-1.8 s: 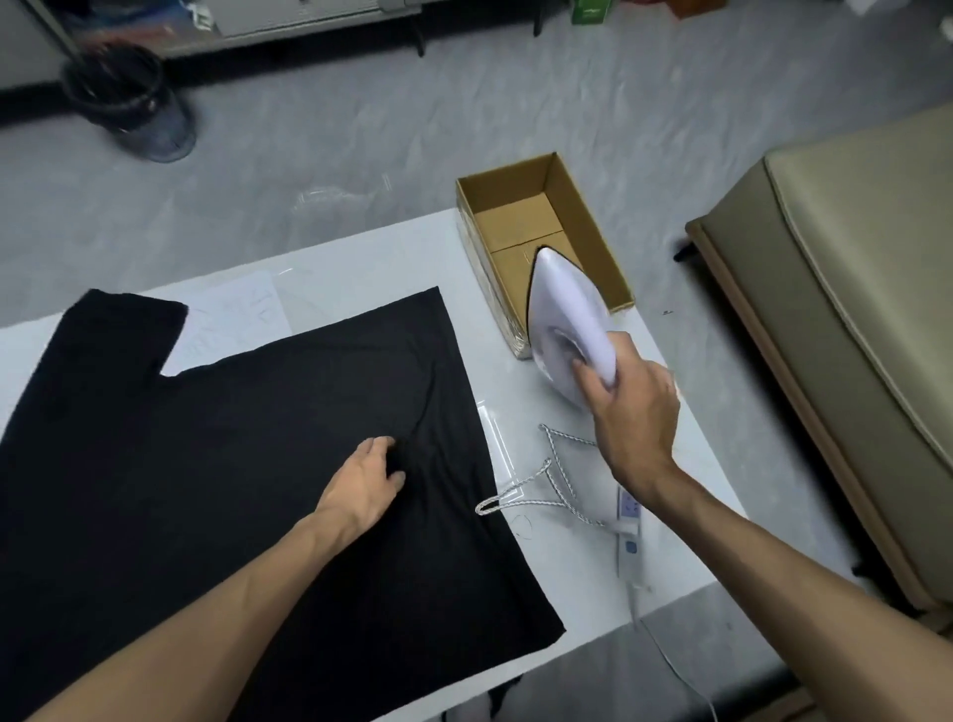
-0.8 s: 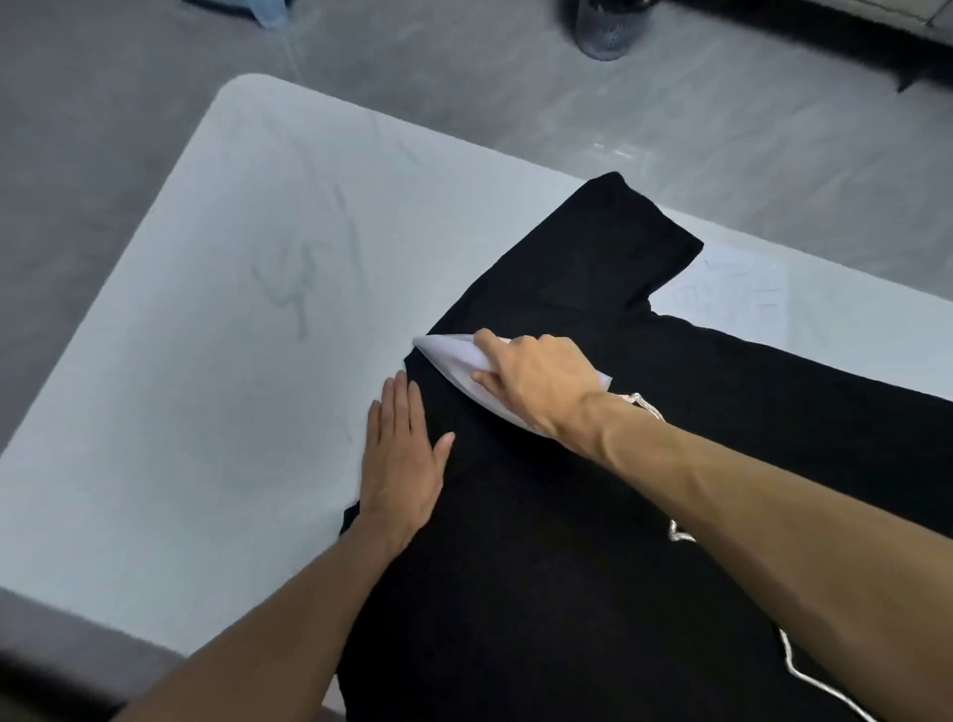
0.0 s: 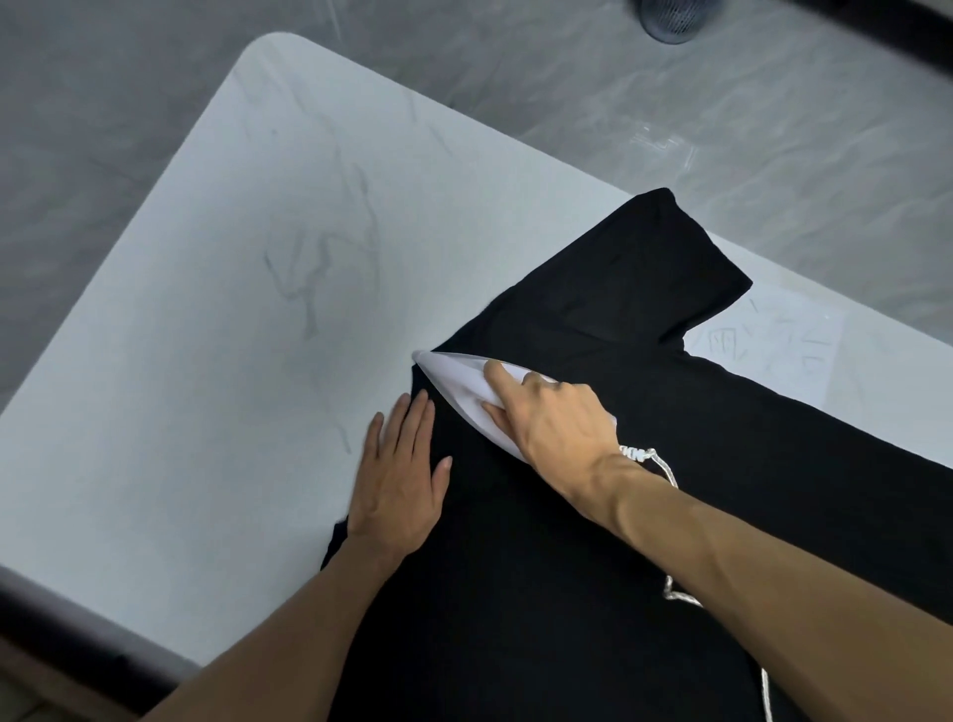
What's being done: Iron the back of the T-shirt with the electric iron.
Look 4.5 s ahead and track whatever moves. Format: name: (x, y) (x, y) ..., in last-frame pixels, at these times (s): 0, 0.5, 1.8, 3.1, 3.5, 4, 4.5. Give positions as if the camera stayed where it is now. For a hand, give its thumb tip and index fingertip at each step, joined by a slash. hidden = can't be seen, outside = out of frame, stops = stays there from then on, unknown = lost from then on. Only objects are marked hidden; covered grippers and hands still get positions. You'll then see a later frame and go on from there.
white electric iron: (503, 402) (548, 350) (579, 337) (590, 315) (623, 294) (712, 230) (634, 305)
left hand: (440, 453)/(418, 405) (442, 453)/(417, 402) (514, 371)/(470, 334) (503, 378)/(469, 338) (538, 322)/(500, 295) (555, 321)/(515, 287) (546, 352)/(501, 319)
right hand: (498, 404)/(511, 383) (543, 322)/(561, 302) (597, 328)/(577, 277) (590, 291)/(572, 251) (627, 263)/(615, 222) (730, 187)/(732, 161) (634, 284)/(623, 242)

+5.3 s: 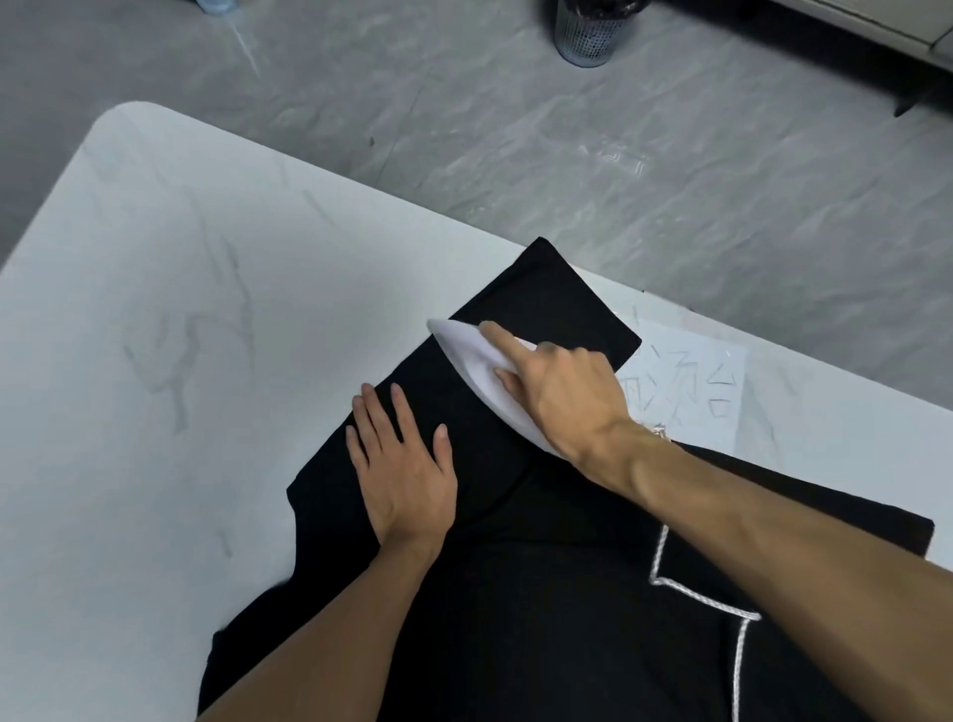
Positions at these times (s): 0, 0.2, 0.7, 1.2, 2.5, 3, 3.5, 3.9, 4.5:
white electric iron: (502, 381) (553, 339) (641, 383) (409, 484) (467, 506) (472, 503) (553, 521) (559, 519) (557, 512)
left hand: (432, 426)/(383, 394) (432, 426)/(383, 395) (430, 396)/(382, 366) (318, 419)/(315, 372) (309, 422)/(318, 372) (421, 411)/(426, 362) (421, 411)/(424, 360) (421, 411)/(422, 359) (510, 435)/(506, 386)
right hand: (505, 361)/(483, 315) (559, 300)/(552, 256) (653, 345)/(661, 303) (417, 459)/(427, 389) (482, 492)/(508, 429) (482, 497)/(502, 430) (554, 503)/(580, 444) (589, 502)/(610, 445) (577, 506)/(597, 440)

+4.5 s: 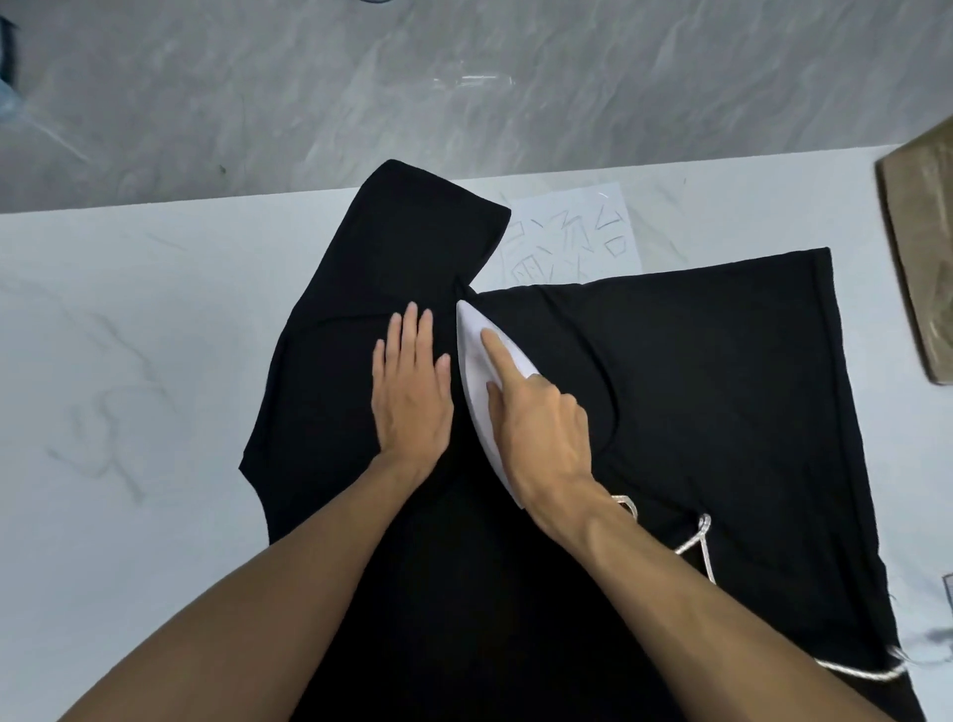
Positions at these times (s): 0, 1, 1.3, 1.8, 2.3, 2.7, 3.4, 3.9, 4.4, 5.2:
white electric iron: (494, 399) (569, 388) (700, 373) (749, 356) (861, 322) (813, 336) (638, 365) (641, 351) (750, 337) (797, 331)
left hand: (435, 358)/(412, 318) (442, 356)/(414, 316) (440, 356)/(412, 315) (626, 346)/(595, 303) (626, 345)/(590, 301) (612, 344)/(581, 302) (517, 339)/(505, 300) (521, 346)/(495, 307) (519, 349)/(490, 310) (675, 341)/(655, 295)
right hand: (511, 386)/(498, 319) (592, 374)/(576, 310) (717, 342)/(718, 285) (779, 323)/(779, 267) (889, 286)/(898, 241) (844, 308)/(842, 242) (634, 342)/(636, 279) (658, 343)/(648, 274) (770, 309)/(773, 254) (826, 306)/(829, 250)

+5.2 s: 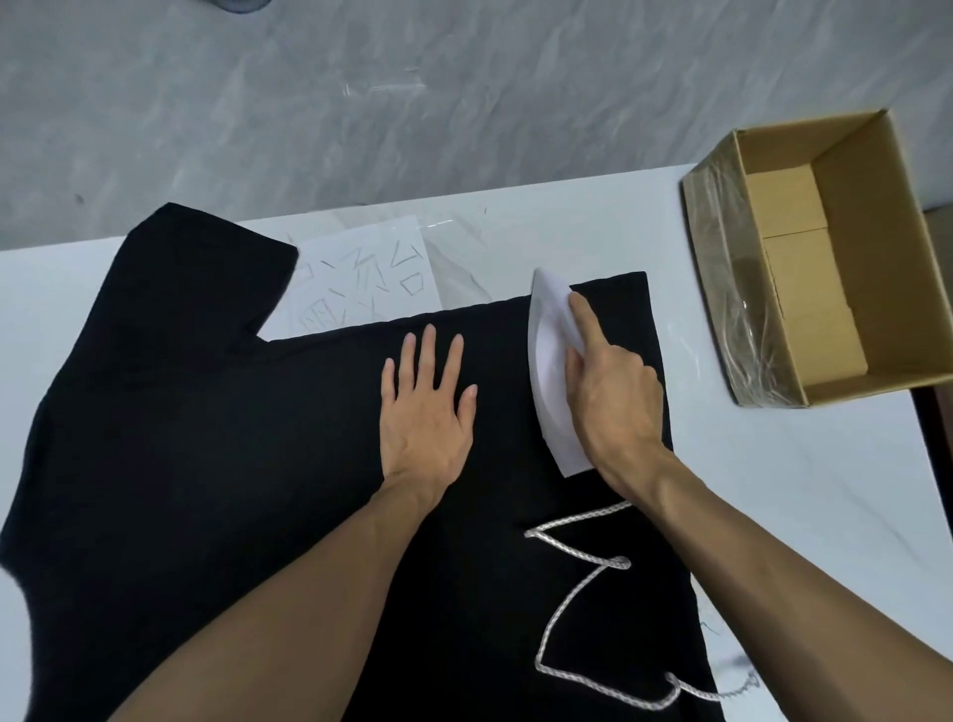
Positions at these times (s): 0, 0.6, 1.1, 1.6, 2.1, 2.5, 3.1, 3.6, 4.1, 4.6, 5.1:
white electric iron: (564, 372) (613, 360) (638, 365) (579, 399) (414, 516) (76, 695) (23, 696) outside stops
left hand: (466, 383)/(446, 335) (465, 383)/(439, 335) (466, 383)/(438, 335) (456, 383)/(427, 337) (205, 485)/(207, 437) (33, 633)/(24, 578) (18, 632)/outside outside outside (17, 658)/outside (49, 715)/(1, 565)
right hand: (588, 346)/(587, 288) (636, 329)/(656, 278) (661, 336)/(679, 283) (600, 367)/(606, 310) (414, 482)/(428, 401) (68, 663)/(43, 585) (20, 670)/(12, 590) outside (21, 681)/outside outside outside

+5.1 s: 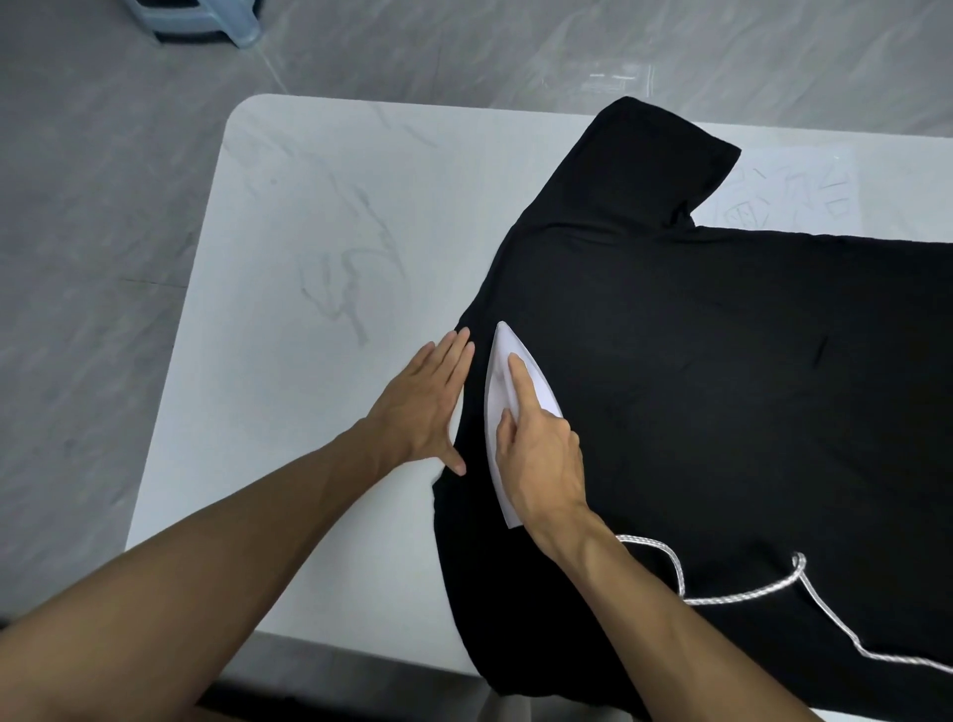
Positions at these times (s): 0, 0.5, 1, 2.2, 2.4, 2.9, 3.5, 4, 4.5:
white electric iron: (518, 424) (592, 430) (616, 435) (790, 441) (857, 448) (895, 451) outside (935, 454) outside
left hand: (470, 468)/(466, 343) (473, 465)/(472, 338) (548, 383)/(544, 341) (648, 392)/(624, 343) (649, 393)/(623, 346) (765, 399)/(760, 352) (782, 400)/(762, 352) (775, 399)/(757, 352) (775, 400)/(753, 353)
right hand: (514, 412)/(523, 349) (592, 414)/(609, 354) (615, 417)/(634, 356) (805, 422)/(827, 363) (881, 430)/(903, 371) (910, 432)/(940, 375) outside (926, 426)/(944, 372) outside

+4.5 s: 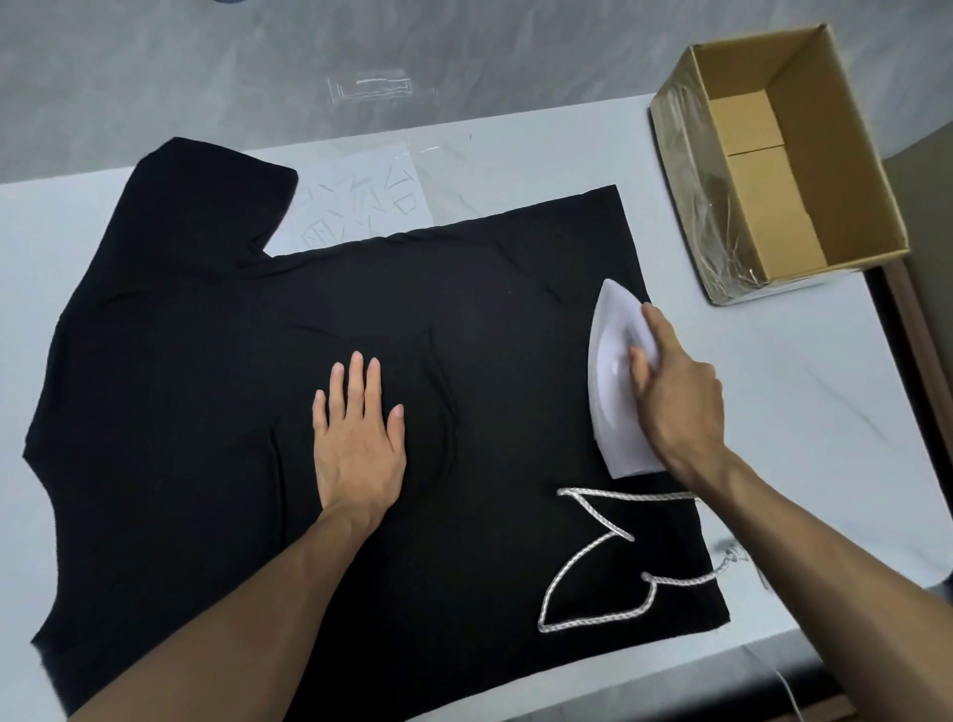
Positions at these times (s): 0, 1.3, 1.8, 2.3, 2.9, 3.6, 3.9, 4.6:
white electric iron: (625, 380) (336, 449) (465, 409) (534, 394) (634, 373) (688, 387) (646, 391) (598, 367)
left hand: (389, 406)/(360, 365) (258, 439)/(233, 403) (340, 413)/(321, 369) (433, 391)/(396, 350) (436, 393)/(406, 349) (585, 403)/(583, 351) (501, 384)/(471, 330) (412, 267)/(378, 240)
right hand: (636, 347)/(647, 305) (330, 453)/(308, 386) (466, 380)/(469, 325) (539, 366)/(542, 312) (646, 342)/(657, 298) (702, 350)/(712, 303) (658, 351)/(663, 302) (604, 323)/(611, 274)

